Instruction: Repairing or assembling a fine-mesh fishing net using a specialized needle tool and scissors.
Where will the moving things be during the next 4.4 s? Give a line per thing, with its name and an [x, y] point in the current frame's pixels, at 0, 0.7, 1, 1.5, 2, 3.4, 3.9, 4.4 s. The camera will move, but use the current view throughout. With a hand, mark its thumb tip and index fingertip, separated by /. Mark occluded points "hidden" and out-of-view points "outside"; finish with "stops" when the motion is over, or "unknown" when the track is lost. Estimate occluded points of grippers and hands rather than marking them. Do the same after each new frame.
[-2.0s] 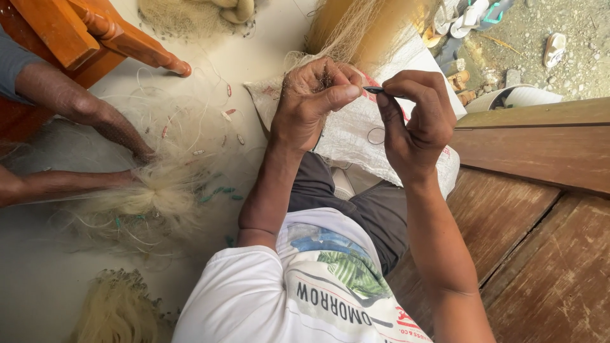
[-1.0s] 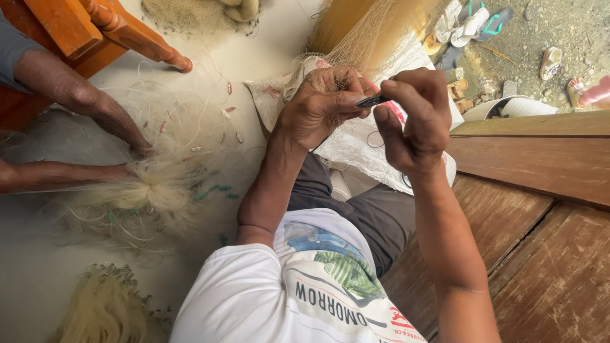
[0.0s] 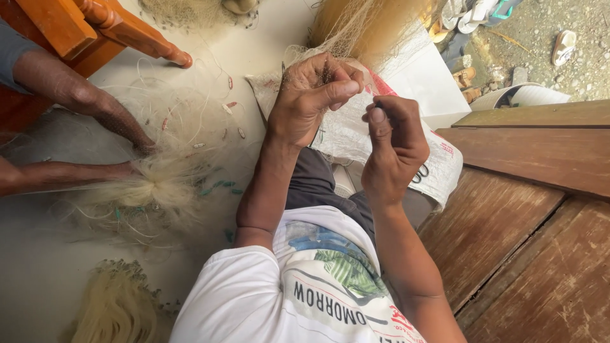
black netting needle: [407, 105] [466, 64] hidden hidden hidden hidden hidden [365, 86]
beige fine-mesh fishing net: [349, 38] [365, 36] [327, 62] [318, 81] [309, 82] [348, 35] [342, 35] [338, 35]
left hand: [350, 92]/[341, 91] [365, 96]/[354, 99] [369, 104]/[358, 100] [368, 102]/[356, 98] [352, 100]/[342, 96] [350, 87]/[338, 88] [341, 89]/[334, 89] [344, 92]/[334, 90]
right hand: [372, 114]/[374, 102] [502, 22]/outside [411, 5]/outside outside/[331, 4] outside/[304, 18] [380, 138]/[373, 128] [364, 100]/[361, 89] [359, 91]/[366, 83]

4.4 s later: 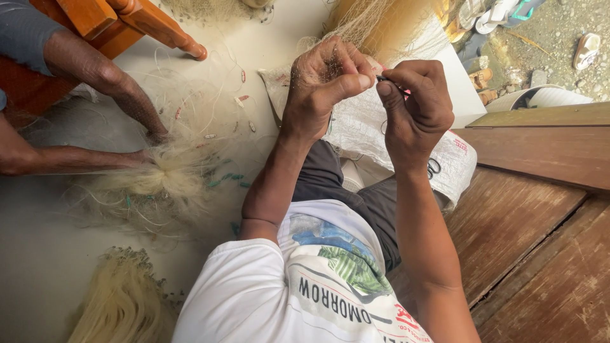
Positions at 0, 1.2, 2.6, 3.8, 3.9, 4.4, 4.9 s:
black netting needle: [383, 79] hidden [370, 153] [384, 98] [386, 91] [387, 101] [392, 120]
beige fine-mesh fishing net: [358, 25] [364, 30] [378, 28] [353, 36] [356, 37] [365, 38] [375, 38]
left hand: [361, 84]/[352, 82] [367, 84]/[358, 85] [362, 85]/[350, 85] [370, 97]/[354, 98] [371, 98]/[355, 100] [374, 103]/[362, 104] [380, 103]/[366, 106]
right hand: [377, 84]/[384, 75] [437, 103]/[457, 90] [394, 147]/[399, 139] [393, 90]/[389, 85] [392, 92]/[387, 83] [390, 100]/[400, 95] [379, 146]/[382, 137]

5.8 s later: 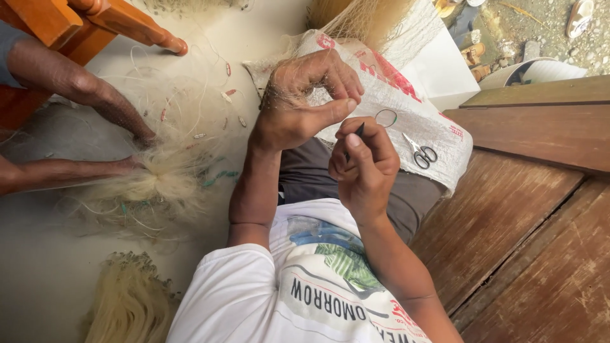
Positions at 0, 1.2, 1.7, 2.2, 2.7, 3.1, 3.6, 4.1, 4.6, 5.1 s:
black netting needle: [359, 131] [418, 92] [423, 97] [428, 102] [430, 99] [422, 110] [413, 124] [405, 136] hidden hidden
beige fine-mesh fishing net: [355, 21] [401, 2] [408, 4] [407, 8] [396, 12] [386, 15] [388, 14] [387, 15] [391, 15] [395, 16]
left hand: [352, 107]/[335, 109] [357, 81]/[343, 81] [368, 76]/[379, 63] [376, 86]/[377, 83] [370, 85]/[379, 71] [371, 78]/[374, 74] [364, 78]/[368, 76] [356, 80]/[362, 78] [364, 74]/[370, 72] [371, 77]/[372, 73]
right hand: [352, 138]/[348, 131] [391, 85]/[387, 81] [392, 80]/[393, 75] [398, 82]/[398, 77] [406, 82]/[401, 81] [400, 81]/[396, 78] [369, 112]/[368, 112] [378, 121]/[377, 118] [369, 136]/[364, 135] [370, 141]/[367, 139]

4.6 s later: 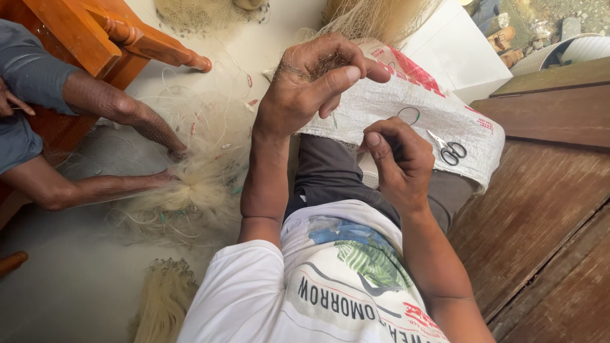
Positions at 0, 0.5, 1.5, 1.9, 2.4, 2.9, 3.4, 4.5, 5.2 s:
black netting needle: hidden hidden hidden [414, 67] [412, 79] [418, 88] [415, 104] [418, 102] [425, 96]
beige fine-mesh fishing net: [370, 19] [374, 19] [370, 24] [375, 20] [371, 24] [383, 23] [381, 25] [374, 20] [349, 28]
left hand: [350, 78]/[356, 76] [358, 80]/[358, 76] [347, 76]/[346, 70] [356, 82]/[355, 75] [357, 85]/[363, 83] [362, 94]/[368, 101] [354, 112]/[357, 116] [364, 107]/[377, 104] [337, 90]/[344, 85]
right hand: [370, 138]/[365, 137] [372, 142]/[369, 141] [381, 117]/[377, 102] [381, 66]/[378, 66] [391, 77]/[384, 81] [397, 87]/[394, 95] [399, 105]/[390, 114] [406, 97]/[396, 103] [412, 87]/[407, 92]

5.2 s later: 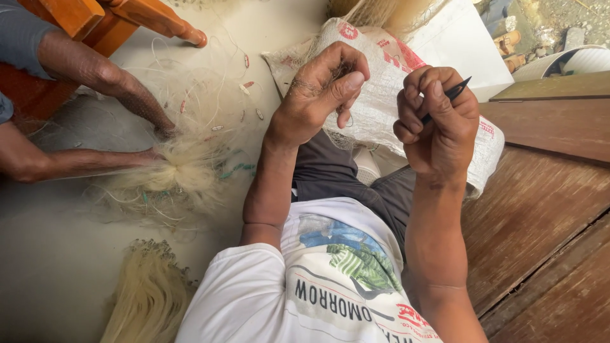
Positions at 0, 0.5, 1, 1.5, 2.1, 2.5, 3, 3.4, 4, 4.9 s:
black netting needle: [450, 95] [441, 124] [438, 137] [439, 149] [409, 138] [398, 131] hidden hidden hidden [407, 133]
small black-handled scissors: [471, 158] [471, 158] [471, 158] [471, 158] [471, 158] [471, 158] [471, 158] [453, 150] [447, 151] [479, 91]
beige fine-mesh fishing net: [379, 13] [370, 16] [367, 23] [381, 30] outside outside outside outside outside outside
left hand: [359, 81]/[365, 75] [337, 70]/[341, 62] [331, 69]/[336, 66] [321, 76]/[335, 58] [303, 114]/[332, 109] [275, 96]/[324, 107] [263, 91]/[320, 107] [246, 86]/[308, 101] [248, 82]/[315, 101] [246, 75]/[328, 104]
right hand: [438, 85]/[430, 89] [430, 111]/[422, 114] [445, 117]/[434, 119] [473, 122]/[462, 116] [437, 126]/[423, 103] [418, 133]/[408, 114] [405, 132]/[395, 116] [446, 151]/[452, 143] [448, 163]/[454, 142] [459, 89]/[482, 66]

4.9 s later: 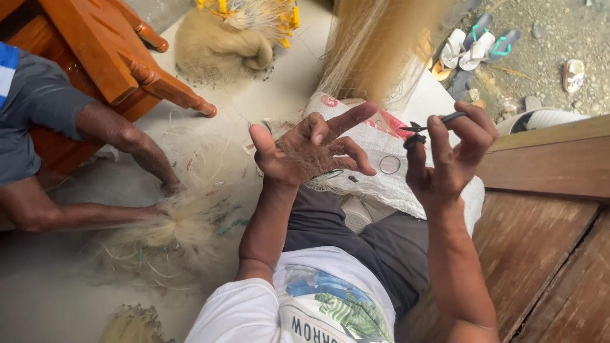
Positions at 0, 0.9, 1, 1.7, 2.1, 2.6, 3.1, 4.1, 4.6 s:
small black-handled scissors: [419, 131] [406, 123] [406, 124] [407, 124] [400, 122] [419, 165] [415, 177] [407, 200] [402, 198]
beige fine-mesh fishing net: [376, 52] [388, 53] [392, 54] [393, 55] [396, 55] [393, 46] [402, 42] [405, 31] [410, 34]
left hand: [254, 124]/[316, 144] [271, 121]/[333, 142] [272, 122]/[333, 144] [269, 127]/[335, 145] [271, 124]/[328, 141] [323, 82]/[313, 104] [340, 68]/[330, 68] [367, 96]/[368, 89] [387, 121]/[386, 123]
right hand: [413, 135]/[424, 118] [397, 127]/[406, 111] [396, 128]/[406, 113] [400, 128]/[406, 110] [396, 126]/[399, 109] [406, 162]/[436, 146] [398, 184]/[417, 165] [393, 205]/[411, 188] [390, 199]/[407, 182]

